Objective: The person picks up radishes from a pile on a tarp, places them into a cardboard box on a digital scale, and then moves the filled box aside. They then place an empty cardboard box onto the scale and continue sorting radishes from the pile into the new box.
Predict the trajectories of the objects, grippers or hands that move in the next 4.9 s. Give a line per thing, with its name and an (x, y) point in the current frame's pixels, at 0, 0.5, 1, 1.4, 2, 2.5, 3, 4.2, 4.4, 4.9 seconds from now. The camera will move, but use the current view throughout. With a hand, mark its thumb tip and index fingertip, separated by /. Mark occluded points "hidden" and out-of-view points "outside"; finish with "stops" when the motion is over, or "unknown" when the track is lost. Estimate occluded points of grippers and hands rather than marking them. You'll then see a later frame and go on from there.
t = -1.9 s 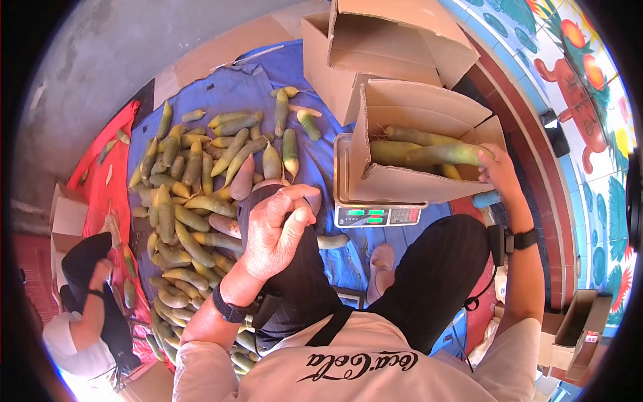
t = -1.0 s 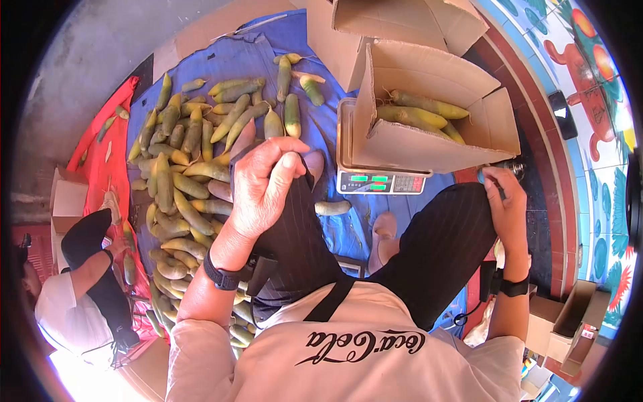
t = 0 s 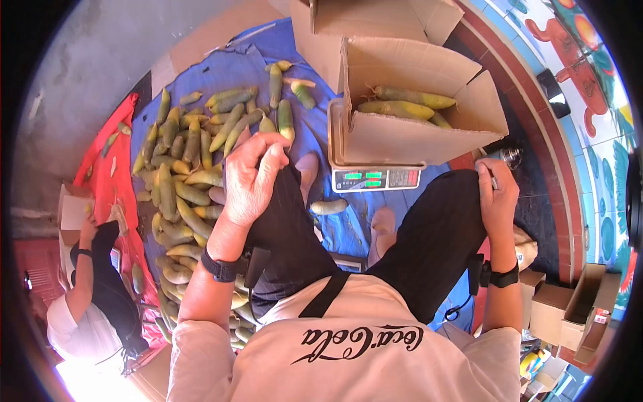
open cardboard box: (417, 103) (417, 103) (416, 102) (451, 124) (500, 282) (497, 300) stops
left hand: (280, 143)/(285, 144) (330, 82)/(330, 94) (345, 85)/(337, 93) (382, 81)/(375, 87) (467, 247)/(461, 246) (486, 163)/(469, 170) (373, 158)/(362, 141) (327, 163)/(308, 153) (310, 166)/(293, 154) (293, 172)/(277, 155)
right hand: (481, 167)/(482, 164) (512, 112)/(514, 112) (489, 110)/(489, 112) (511, 159)/(511, 161) (514, 313)/(513, 318) (522, 291)/(529, 286) (440, 257)/(447, 249) (470, 291)/(473, 287) (487, 270)/(488, 271) (462, 30)/(463, 19)

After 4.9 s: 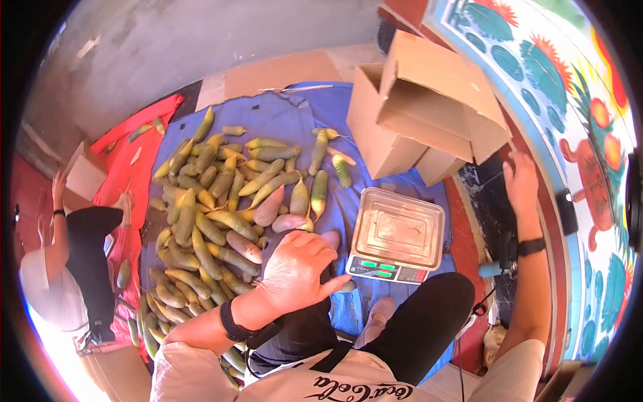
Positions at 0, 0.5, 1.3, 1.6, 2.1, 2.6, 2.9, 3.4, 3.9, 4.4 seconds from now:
open cardboard box: (442, 100) (430, 98) (491, 119) (483, 155) (450, 224) (432, 220) (429, 217) (424, 213) (416, 212) (409, 214)
left hand: (343, 278)/(333, 258) (324, 269)/(311, 249) (319, 270)/(306, 251) (323, 270)/(309, 252) (324, 271)/(310, 255) (321, 270)/(307, 253) (321, 270)/(309, 252) (319, 271)/(306, 252) (319, 272)/(304, 257) (317, 273)/(301, 257)
right hand: (509, 165)/(513, 156) (475, 113)/(475, 96) (556, 113)/(560, 109) (569, 135)/(568, 130) (497, 187)/(497, 181) (475, 182)/(474, 178) (470, 178)/(469, 174) (472, 177)/(467, 166) (460, 194)/(456, 179) (414, 261)/(416, 239)

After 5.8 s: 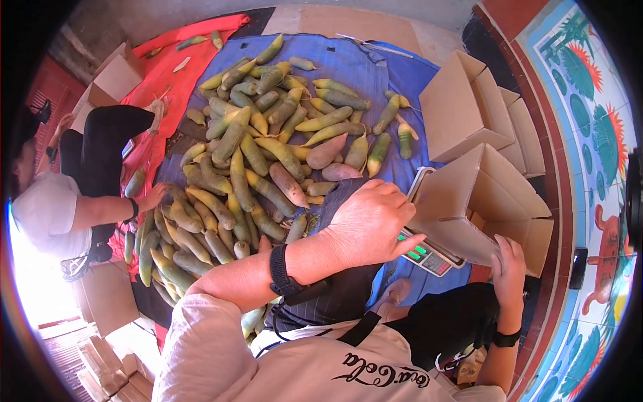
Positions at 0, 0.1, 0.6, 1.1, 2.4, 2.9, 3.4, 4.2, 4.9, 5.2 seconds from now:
curved pale green radish: hidden hidden hidden hidden (212, 206) (212, 206) (210, 203) (222, 215) (254, 252) (264, 262)
left hand: (414, 239)/(402, 217) (414, 239)/(402, 217) (414, 238)/(401, 217) (415, 237)/(403, 219) (215, 216)/(214, 217) (243, 245)/(240, 241) (234, 222)/(226, 212) (231, 238)/(231, 234) (245, 291)/(246, 285) (241, 293)/(246, 290)
right hand: (498, 257)/(500, 238) (501, 261)/(505, 242) (508, 283)/(515, 271) (497, 286)/(500, 283) (498, 291)/(498, 292) (495, 287)/(496, 289) (493, 284)/(494, 285) stops

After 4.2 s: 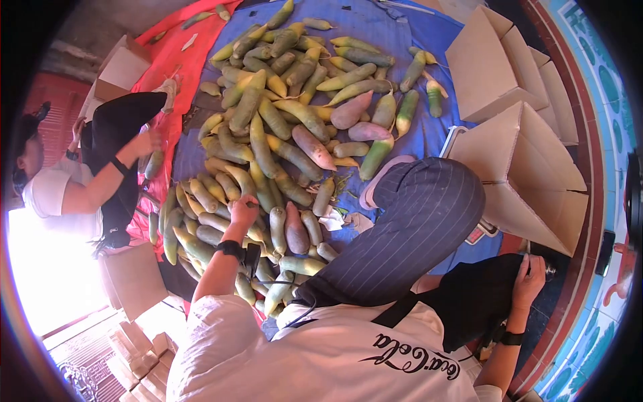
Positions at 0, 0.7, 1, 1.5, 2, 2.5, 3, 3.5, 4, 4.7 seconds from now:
curved pale green radish: (243, 184) (278, 221) (290, 231) stops
long green-yellow radish: (261, 186) (261, 186) (261, 186) (259, 184) (274, 170) (282, 166) (375, 140) (542, 253) (556, 192) hidden
left hand: (255, 207)/(254, 203) (270, 263)/(271, 256) (267, 264)/(272, 261) (270, 183)/(266, 184) (278, 151)/(280, 159) (282, 179)/(288, 186) (333, 176)/(341, 173) (522, 260)/(509, 244) (512, 217)/(514, 187) (503, 212)/(504, 202)

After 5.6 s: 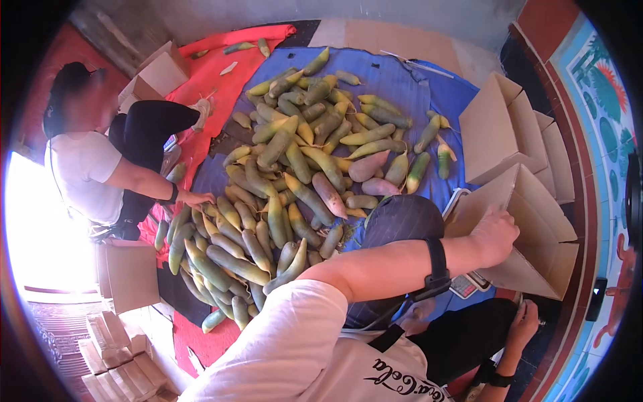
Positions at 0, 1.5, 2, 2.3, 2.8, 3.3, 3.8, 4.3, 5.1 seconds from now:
short brownish-green radish: (263, 239) (263, 239) (272, 246) (284, 227) (292, 237) (292, 237) (292, 237) hidden hidden
thick green-yellow radish: (275, 219) (275, 219) (275, 219) (275, 219) (275, 219) (275, 219) (288, 215) (307, 197) (559, 255)
left hand: (508, 243)/(506, 242) (260, 240)/(241, 234) (269, 234)/(257, 229) (270, 219)/(260, 220) (271, 245)/(263, 237) (263, 238)/(257, 235) (295, 218)/(284, 208) (307, 189)/(296, 181) (495, 261)/(510, 229)
right hand: (525, 305)/(526, 302) (517, 305)/(520, 303) (516, 301)/(519, 300) (515, 302)/(519, 299) (520, 304)/(524, 301) (518, 305)/(520, 303) (520, 309)/(523, 308) (526, 299)/(526, 295) (559, 282)/(574, 262)

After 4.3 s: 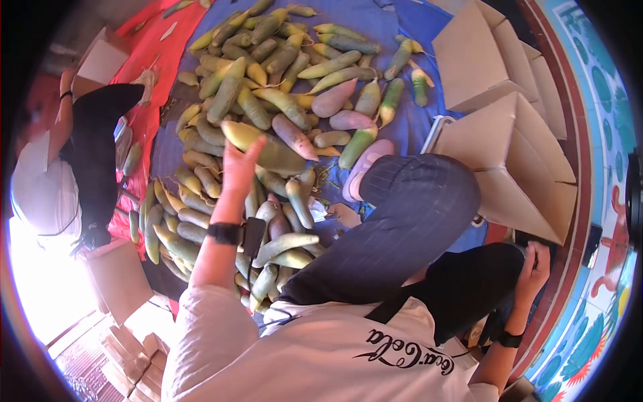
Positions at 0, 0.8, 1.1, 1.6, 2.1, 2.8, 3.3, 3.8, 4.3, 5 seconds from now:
thick green-yellow radish: (264, 148) (567, 203) (533, 189) hidden hidden hidden hidden hidden hidden hidden
small pale green radish: hidden hidden hidden hidden (265, 219) (265, 219) (265, 219) (271, 213) (255, 196) (261, 157)
left hand: (262, 138)/(249, 130) (500, 206)/(515, 169) (492, 210)/(507, 179) (493, 208)/(502, 173) (501, 210)/(499, 180) (432, 114)/(430, 94) (261, 202)/(261, 199) (278, 220)/(263, 204) (260, 186)/(248, 171) (232, 115)/(211, 100)
right hand: (533, 248)/(532, 244) (567, 233)/(581, 212) (538, 208)/(544, 189) (537, 190)/(535, 184) (551, 236)/(554, 223) (517, 258)/(520, 250) (517, 262)/(518, 256) (516, 260)/(518, 254) stops

